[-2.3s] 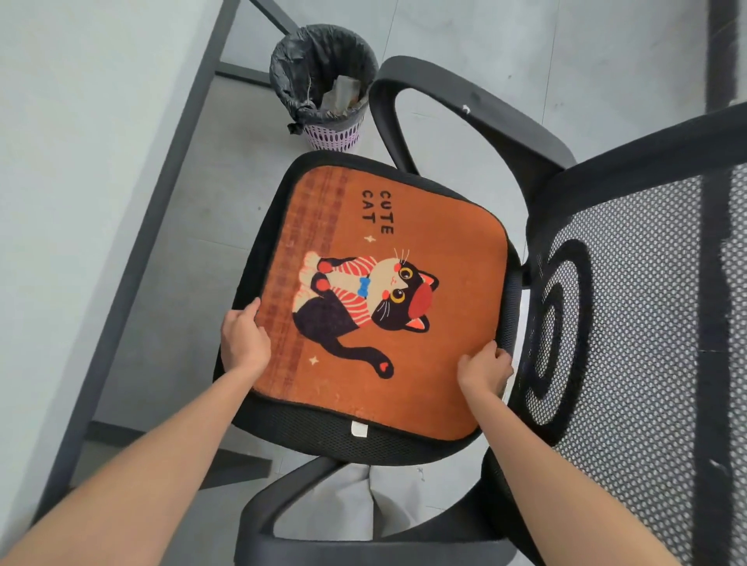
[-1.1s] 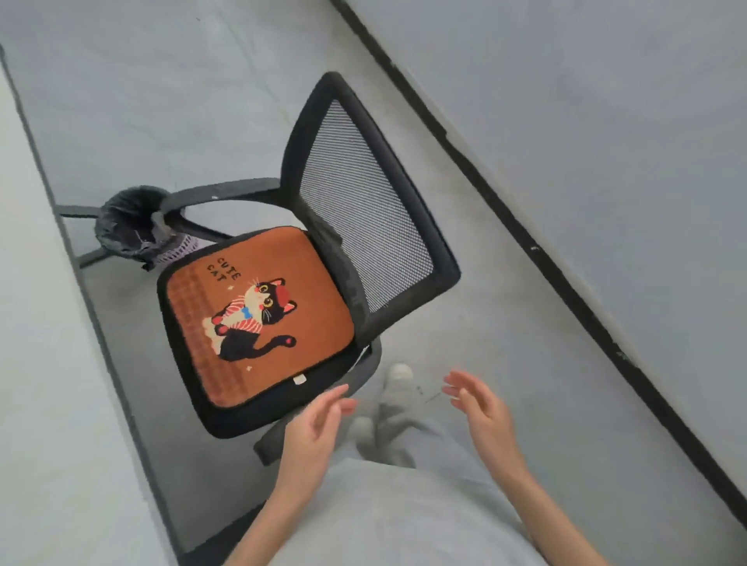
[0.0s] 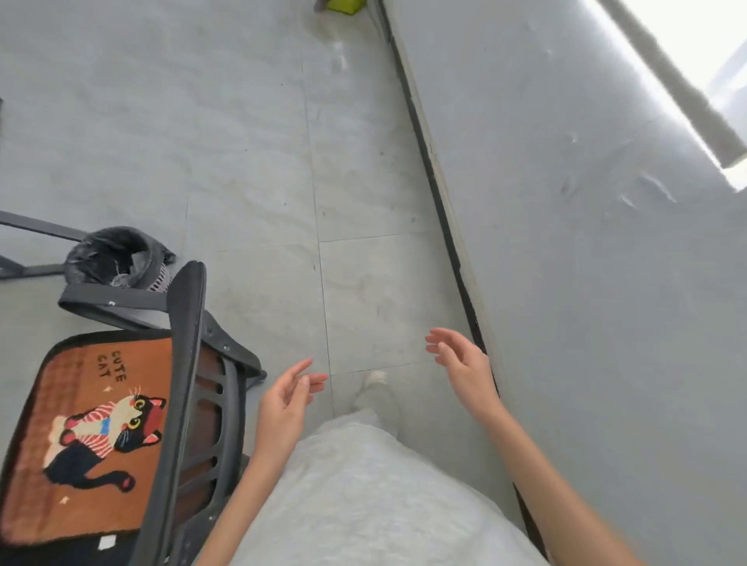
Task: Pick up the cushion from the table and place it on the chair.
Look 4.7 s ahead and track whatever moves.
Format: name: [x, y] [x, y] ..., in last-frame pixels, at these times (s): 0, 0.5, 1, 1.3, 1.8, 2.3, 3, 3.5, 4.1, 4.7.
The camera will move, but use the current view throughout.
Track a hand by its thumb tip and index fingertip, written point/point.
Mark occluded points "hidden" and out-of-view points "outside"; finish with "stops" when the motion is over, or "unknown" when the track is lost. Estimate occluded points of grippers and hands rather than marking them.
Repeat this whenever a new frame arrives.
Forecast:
left hand: [304, 375]/[314, 356] [267, 123]/[271, 114] [179, 111]/[175, 106] [69, 31]/[67, 26] outside outside outside outside outside outside
right hand: [442, 347]/[427, 333] [399, 169]/[386, 161] [207, 15]/[191, 14] [168, 12]/[153, 9] outside outside outside outside outside outside

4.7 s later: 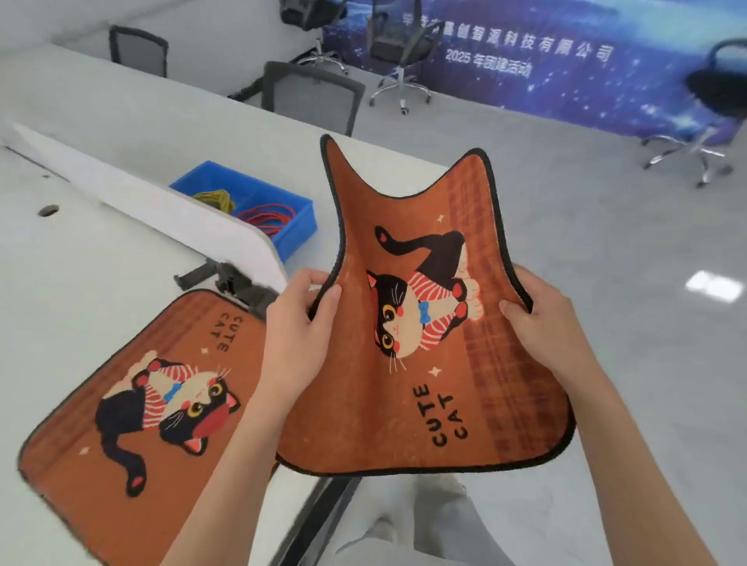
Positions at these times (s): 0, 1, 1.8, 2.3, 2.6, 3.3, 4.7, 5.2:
orange cat cushion: [418, 327] [600, 183] [487, 85] [413, 111] [387, 128] [374, 177] stops
black mesh office chair: [309, 103] [309, 103] [309, 103] [309, 103] [309, 103] [309, 103] [338, 106] [373, 102]
left hand: [337, 283]/[342, 290] [550, 157]/[554, 159] [463, 83]/[464, 86] [422, 119]/[421, 122] [418, 136]/[414, 145] [406, 163]/[400, 174] [382, 72]/[367, 83] [415, 52]/[402, 62]
right hand: [503, 295]/[484, 256] [663, 176]/[656, 164] [504, 58]/[491, 52] [396, 75]/[380, 73] [353, 91]/[341, 95] [323, 135]/[308, 143] [348, 70]/[349, 64] [382, 53]/[383, 48]

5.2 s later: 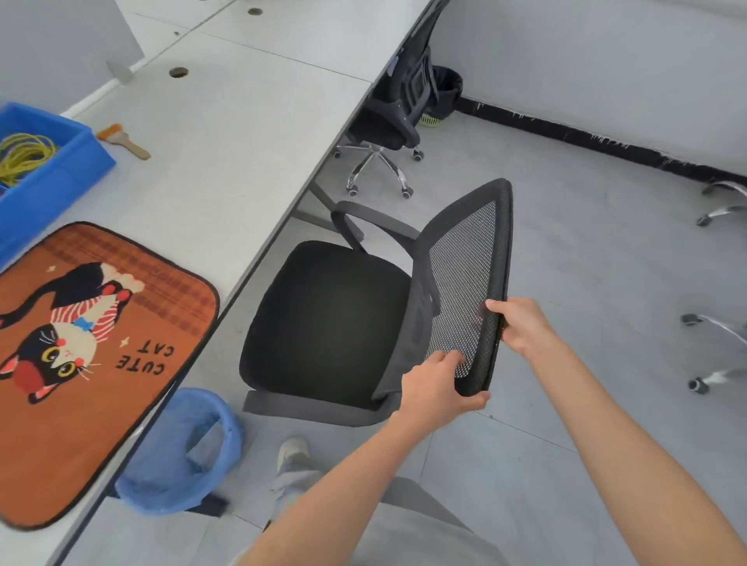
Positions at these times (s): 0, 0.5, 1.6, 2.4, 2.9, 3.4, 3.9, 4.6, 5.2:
orange cat cushion: [72, 356] [72, 356] [69, 359] [254, 304] [341, 301] [344, 318] [347, 320] [341, 302] [347, 319]
black mesh office chair: [397, 321] [415, 335] [421, 338] stops
left hand: [486, 390]/[460, 361] [507, 424]/[479, 384] outside [145, 277]/[146, 282] [296, 325]/[288, 323] [290, 358]/[273, 357] [296, 303]/[281, 296] [308, 350]/[306, 353] [288, 323]/[283, 316]
right hand: [483, 306]/[482, 304] [507, 333]/[501, 328] [145, 281]/[171, 263] [343, 272]/[352, 266] [379, 253]/[376, 243] [380, 328]/[386, 316] [400, 342]/[418, 342] [387, 258]/[380, 245] [394, 349]/[416, 346]

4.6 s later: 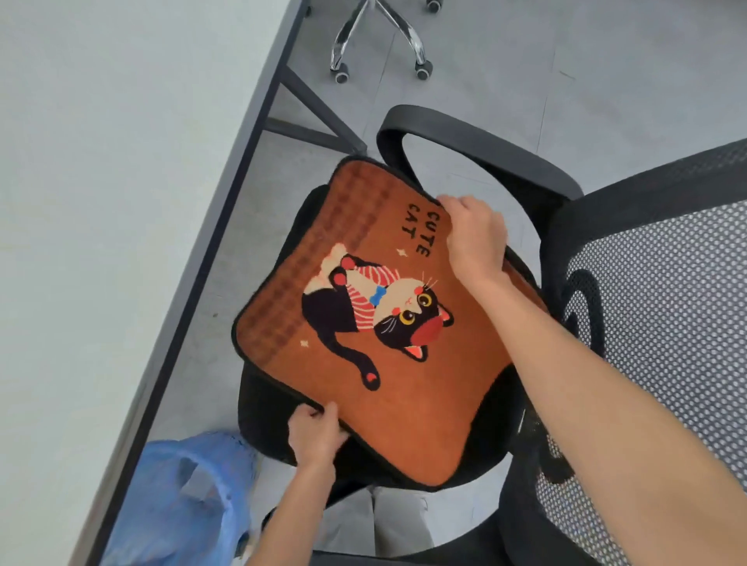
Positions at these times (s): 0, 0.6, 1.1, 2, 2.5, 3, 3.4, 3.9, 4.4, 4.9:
orange cat cushion: [383, 315] [387, 328] [386, 327] [277, 552] stops
left hand: [332, 405]/[331, 416] [285, 351]/[273, 335] [264, 351]/[258, 337] outside unknown
right hand: [466, 218]/[447, 187] [473, 370]/[508, 359] [493, 349]/[502, 341] outside outside unknown

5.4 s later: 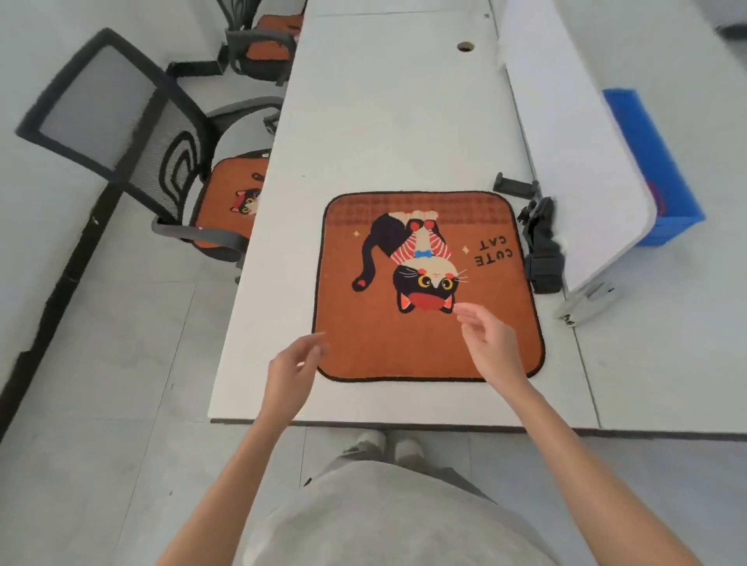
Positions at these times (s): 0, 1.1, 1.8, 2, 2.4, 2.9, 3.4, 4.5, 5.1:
orange cat cushion: [426, 284] [412, 285] [633, 451] outside outside outside outside outside outside
left hand: [314, 349]/[328, 338] [333, 264]/[327, 268] [541, 366]/[532, 375] [658, 466]/[648, 470] outside outside outside outside outside
right hand: [466, 324]/[454, 305] [498, 287]/[495, 287] outside outside outside outside outside outside outside

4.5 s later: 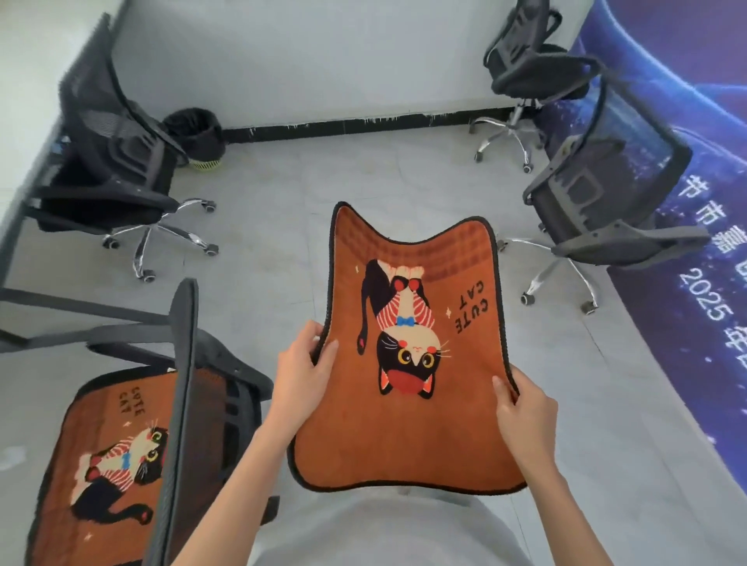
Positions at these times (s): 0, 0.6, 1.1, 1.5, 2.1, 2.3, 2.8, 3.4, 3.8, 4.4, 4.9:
orange cat cushion: [409, 359] [257, 186] [107, 148] outside outside outside outside stops
black mesh office chair: [114, 163] [114, 163] [114, 163] [114, 163] [114, 163] [114, 163] [114, 163] [133, 120] [158, 114] [203, 86] [179, 53]
left hand: [335, 336]/[331, 344] [212, 176]/[214, 184] [30, 124]/[35, 131] outside outside outside [3, 84]/[2, 84] [90, 81]/[87, 71] [160, 77]/[155, 66] [229, 68]/[227, 59] [161, 76]/[164, 75]
right hand: [499, 375]/[495, 361] [289, 137]/[281, 137] [133, 92]/[133, 97] outside outside outside [48, 17]/[47, 11] [92, 52]/[88, 46] [157, 49]/[155, 43] [230, 45]/[229, 39] [188, 32]/[189, 25]

